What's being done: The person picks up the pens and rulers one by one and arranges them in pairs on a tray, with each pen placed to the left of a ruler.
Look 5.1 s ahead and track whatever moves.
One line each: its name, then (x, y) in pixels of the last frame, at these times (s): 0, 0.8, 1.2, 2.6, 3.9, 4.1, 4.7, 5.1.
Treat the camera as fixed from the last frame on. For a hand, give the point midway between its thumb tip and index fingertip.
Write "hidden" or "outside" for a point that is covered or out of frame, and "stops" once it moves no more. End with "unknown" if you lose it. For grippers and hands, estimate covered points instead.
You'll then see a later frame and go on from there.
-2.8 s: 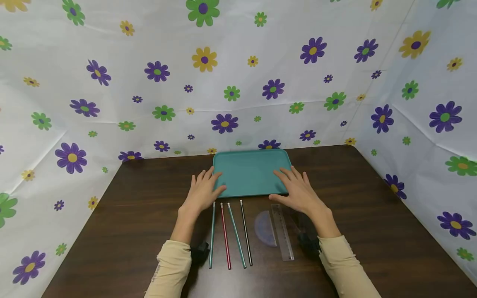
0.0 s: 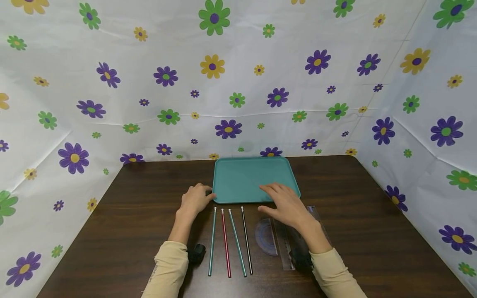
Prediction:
right hand: (262, 199) (242, 203) (229, 209) (211, 225) (211, 232) (212, 234) (213, 236) (212, 232)

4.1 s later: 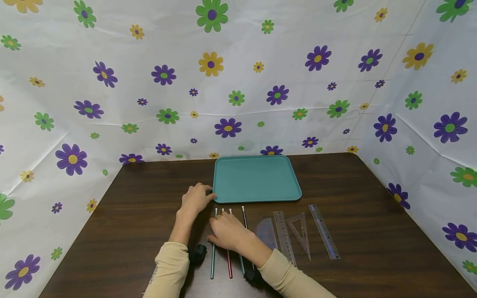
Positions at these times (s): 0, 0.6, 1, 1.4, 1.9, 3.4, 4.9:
teal pencil with white tip: (214, 243) (214, 244) (214, 243) (215, 243) (217, 242) (224, 223) (228, 204)
right hand: (212, 234) (214, 237) (212, 232) (212, 231) (214, 229) (221, 211) (225, 197)

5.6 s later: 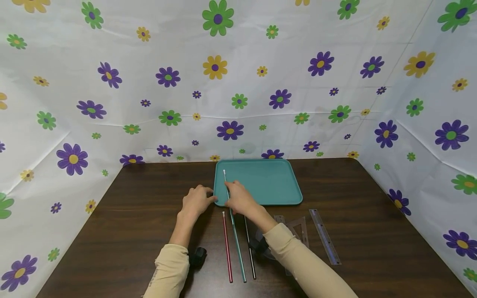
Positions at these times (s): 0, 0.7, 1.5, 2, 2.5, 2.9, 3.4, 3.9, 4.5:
teal pencil with white tip: (229, 197) (229, 192) (226, 185) (225, 186) (220, 187) (219, 185) (218, 185) (219, 184) (223, 184)

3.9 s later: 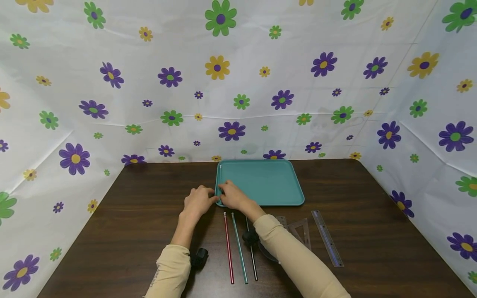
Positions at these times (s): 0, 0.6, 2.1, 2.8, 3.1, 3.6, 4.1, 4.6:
right hand: (221, 191) (223, 191) (229, 195) (233, 203) (234, 207) (239, 214) (243, 223) (251, 229)

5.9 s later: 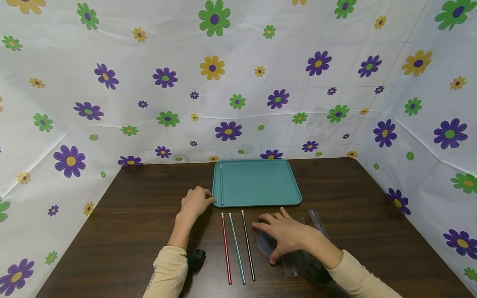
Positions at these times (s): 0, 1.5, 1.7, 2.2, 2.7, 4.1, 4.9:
clear bluish semicircular protractor: (266, 243) (266, 242) (266, 242) (263, 239) (261, 227) (250, 203) (244, 198)
right hand: (263, 244) (265, 247) (265, 247) (262, 243) (260, 231) (248, 208) (244, 204)

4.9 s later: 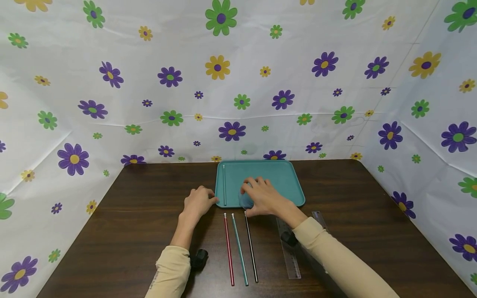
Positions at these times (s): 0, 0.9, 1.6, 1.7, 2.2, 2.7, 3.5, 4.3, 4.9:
clear bluish semicircular protractor: (247, 199) (241, 195) (238, 191) (238, 191) stops
right hand: (247, 205) (242, 200) (238, 195) (238, 195) (235, 195) (235, 194) (235, 193) (232, 188) (229, 195)

